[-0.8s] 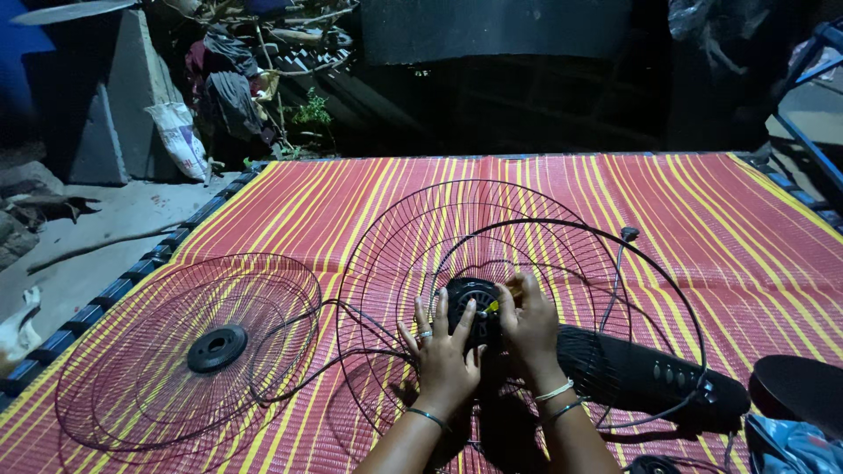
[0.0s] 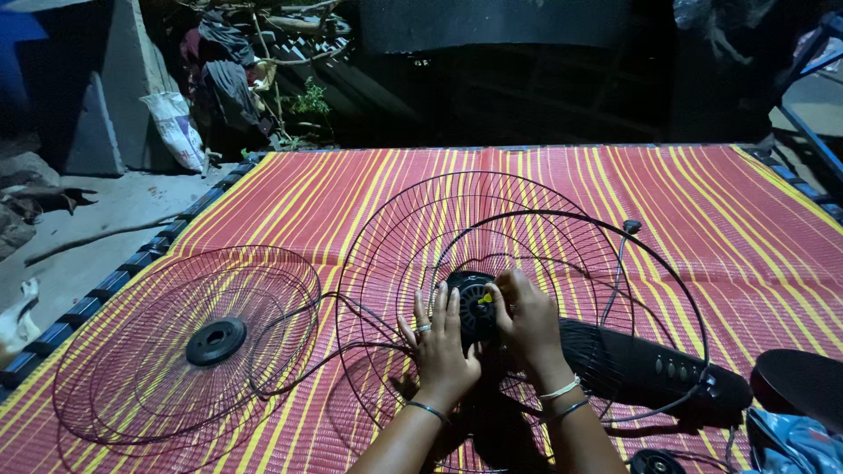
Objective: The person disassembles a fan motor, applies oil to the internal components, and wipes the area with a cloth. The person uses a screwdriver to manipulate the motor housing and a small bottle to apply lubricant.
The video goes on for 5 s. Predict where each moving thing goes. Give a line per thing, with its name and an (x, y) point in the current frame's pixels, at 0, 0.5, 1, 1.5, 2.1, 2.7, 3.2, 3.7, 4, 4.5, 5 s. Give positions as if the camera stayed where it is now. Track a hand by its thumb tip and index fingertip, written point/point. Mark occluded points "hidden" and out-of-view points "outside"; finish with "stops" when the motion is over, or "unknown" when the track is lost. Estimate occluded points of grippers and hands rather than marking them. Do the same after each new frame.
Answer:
left hand: (475, 344)/(452, 291) (477, 343)/(451, 291) (480, 342)/(452, 291) (481, 344)/(453, 292) (484, 349)/(478, 304) (481, 347)/(479, 312) (475, 344)/(471, 308) (475, 347)/(475, 338) (476, 343)/(470, 318) (477, 345)/(458, 300) (478, 345)/(458, 300)
right hand: (488, 286)/(499, 282) (491, 286)/(502, 284) (494, 291)/(508, 291) (495, 290)/(506, 290) (503, 287)/(510, 288) (509, 282)/(517, 278) (505, 282)/(515, 278) (489, 291)/(501, 292) (497, 286)/(509, 290) (490, 302)/(495, 283) (498, 288)/(505, 281)

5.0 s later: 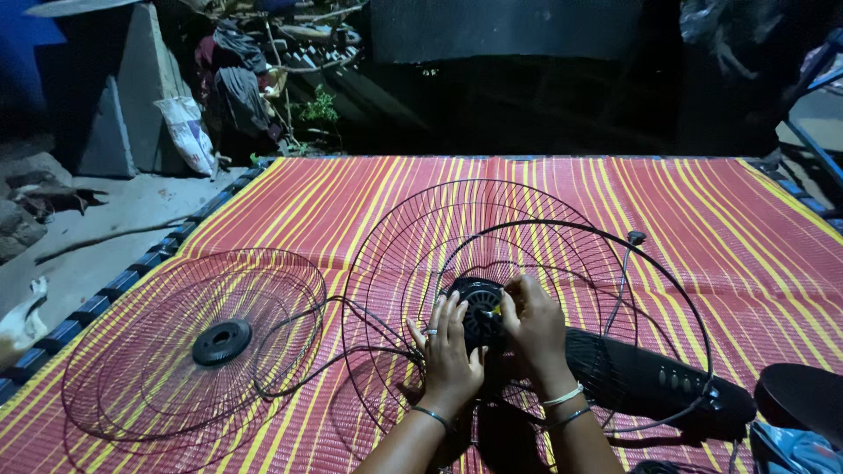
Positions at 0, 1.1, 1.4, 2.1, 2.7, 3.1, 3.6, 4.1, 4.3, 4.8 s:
yellow screwdriver: (502, 308) (503, 307) (541, 294) (529, 300) (519, 297) (522, 297) (517, 296) (520, 295) (522, 295) (540, 287)
left hand: (482, 349)/(463, 304) (480, 349)/(471, 304) (479, 348)/(476, 307) (480, 350)/(475, 302) (478, 351)/(475, 300) (478, 349)/(474, 299) (480, 349)/(476, 298) (480, 348)/(477, 299) (481, 349)/(475, 299) (480, 350)/(480, 306)
right hand: (503, 293)/(511, 286) (504, 290)/(512, 287) (555, 275)/(557, 277) (545, 279)/(548, 278) (532, 283)/(532, 277) (538, 282)/(538, 277) (527, 286)/(535, 275) (527, 283)/(537, 281) (531, 281)/(540, 278) (548, 275)/(559, 273)

